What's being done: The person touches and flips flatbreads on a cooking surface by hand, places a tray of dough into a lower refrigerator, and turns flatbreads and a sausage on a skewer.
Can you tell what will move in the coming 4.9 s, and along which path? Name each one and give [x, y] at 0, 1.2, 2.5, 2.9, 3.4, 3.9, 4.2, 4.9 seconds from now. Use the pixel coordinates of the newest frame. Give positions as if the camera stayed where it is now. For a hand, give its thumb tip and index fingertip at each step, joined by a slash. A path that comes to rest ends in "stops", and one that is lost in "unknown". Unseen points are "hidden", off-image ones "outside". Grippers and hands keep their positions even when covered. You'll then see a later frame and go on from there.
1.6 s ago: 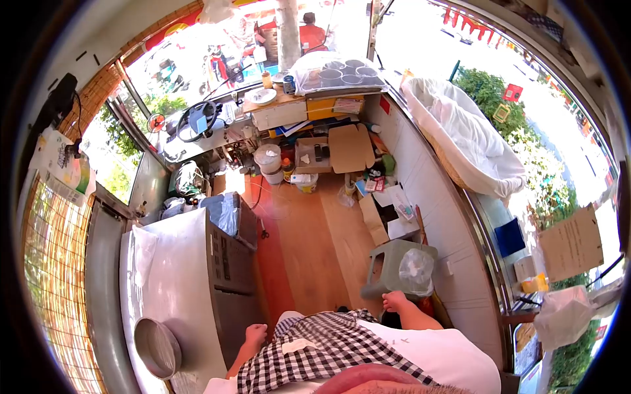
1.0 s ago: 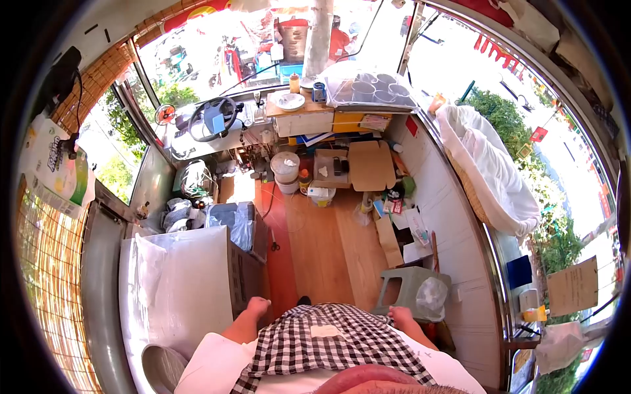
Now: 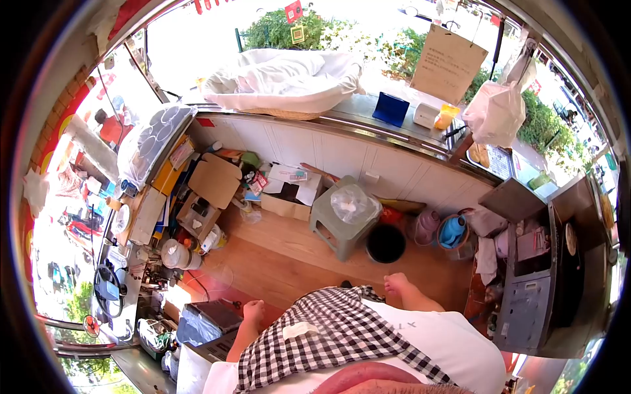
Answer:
left hand: [262, 300]/[264, 302] [266, 247]/[265, 250] [328, 261]/[323, 263] [350, 247]/[346, 248] [378, 224]/[376, 225] [425, 231]/[422, 232] [447, 239]/[445, 239] [461, 238]/[461, 237]
right hand: [384, 277]/[385, 281] [381, 292]/[379, 297] [415, 331]/[410, 337] [416, 328]/[412, 331] [429, 322]/[427, 321] [432, 338]/[428, 339] [466, 333]/[464, 332] [472, 334]/[470, 334]

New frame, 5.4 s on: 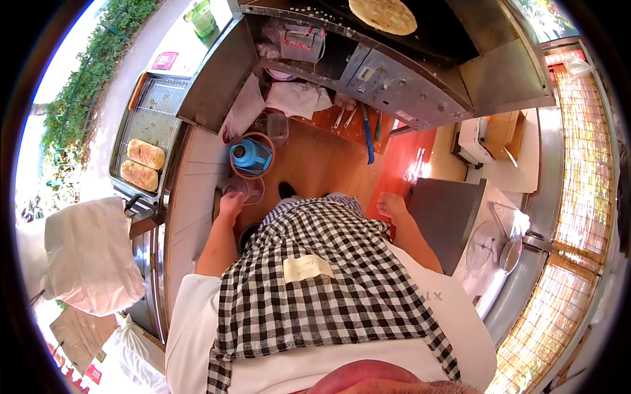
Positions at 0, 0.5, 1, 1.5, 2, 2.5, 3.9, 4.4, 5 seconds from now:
left hand: [242, 194]/[243, 197] [238, 204]/[240, 206] [256, 195]/[258, 197] [271, 182]/[272, 186] [283, 174]/[285, 178] [294, 154]/[293, 156] [366, 1]/outside [341, 5]/outside [283, 114]/[275, 112]
right hand: [382, 194]/[380, 197] [383, 185]/[382, 190] [383, 135]/[382, 140] [394, 141]/[394, 147] [402, 145]/[401, 151] [406, 146]/[406, 151] [397, 157]/[394, 162] [399, 152]/[398, 157] [397, 134]/[396, 139]

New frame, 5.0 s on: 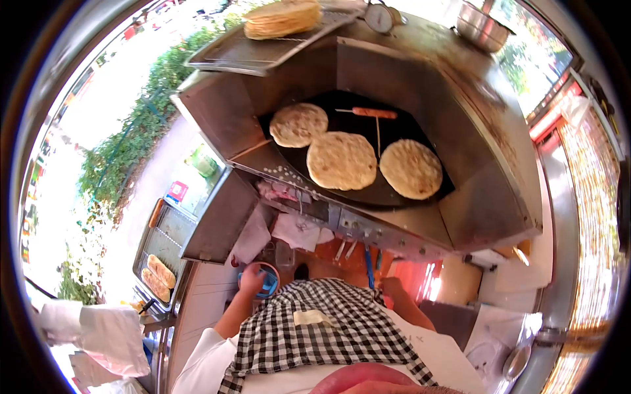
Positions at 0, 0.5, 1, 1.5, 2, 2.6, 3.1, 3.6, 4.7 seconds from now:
left hand: [264, 272]/[259, 267] [267, 306]/[266, 305] [271, 304]/[269, 303] [275, 317]/[276, 319] [278, 316]/[277, 318] [277, 312]/[277, 314] [277, 311]/[278, 313] [279, 315]/[280, 316] [280, 315]/[280, 315]
right hand: [380, 279]/[379, 284] [383, 287]/[385, 292] [385, 293]/[387, 297] stops

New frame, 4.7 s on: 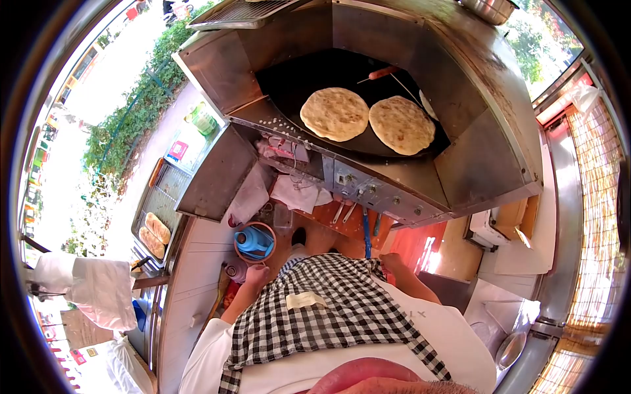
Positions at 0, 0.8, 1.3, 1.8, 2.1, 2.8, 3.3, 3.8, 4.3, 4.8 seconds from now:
left hand: [269, 270]/[269, 269] [270, 269]/[269, 269] [269, 269]/[268, 273] [268, 269]/[268, 271] [265, 264]/[264, 265] [252, 254]/[252, 256] [247, 242]/[247, 244] [243, 247]/[245, 250] [232, 258]/[233, 259] [230, 257]/[230, 259]
right hand: [379, 255]/[380, 260] [379, 255]/[382, 260] [379, 259]/[379, 259] [379, 252]/[379, 259] [379, 254]/[378, 256] [364, 247]/[364, 257] [358, 260]/[363, 262] [358, 146]/[360, 148] [376, 82]/[384, 86] [380, 85]/[386, 87]

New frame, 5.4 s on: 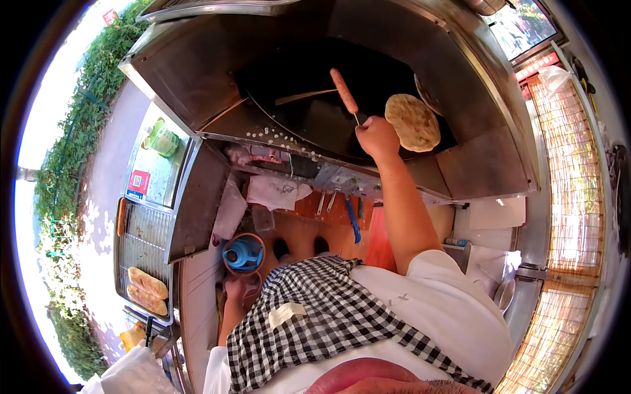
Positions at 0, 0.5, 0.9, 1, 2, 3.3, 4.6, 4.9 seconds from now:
sausage on a skewer: [344, 92] [342, 96] [348, 98] [349, 100] [384, 116] stops
left hand: [242, 277]/[243, 277] [246, 277]/[247, 279] [249, 281]/[251, 280] [250, 283]/[251, 283] [299, 336]/[299, 336] [292, 349]/[292, 349] [312, 375]/[314, 374] [313, 375]/[314, 373]
right hand: [361, 129]/[365, 130] [368, 133]/[376, 135] [377, 137]/[383, 137] [380, 139]/[385, 138] [325, 204]/[327, 197] [322, 270]/[326, 266] [335, 298]/[338, 298] [332, 293]/[334, 292]

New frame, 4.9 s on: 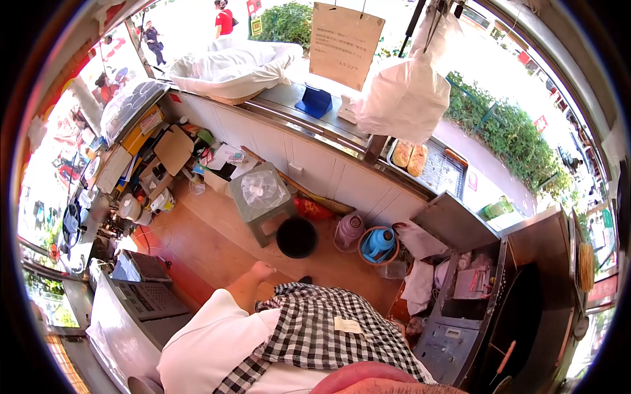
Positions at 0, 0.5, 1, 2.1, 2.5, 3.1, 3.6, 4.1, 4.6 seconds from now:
left hand: [275, 271]/[272, 272] [292, 278]/[288, 279] [300, 273]/[296, 273] [299, 271]/[295, 271] [300, 274]/[295, 273] [298, 273]/[293, 273] [299, 272]/[295, 270] [302, 271]/[297, 271] [304, 270]/[300, 270]
right hand: [388, 320]/[387, 322] [407, 321]/[406, 323] [408, 326]/[407, 327] [402, 328]/[402, 326] stops

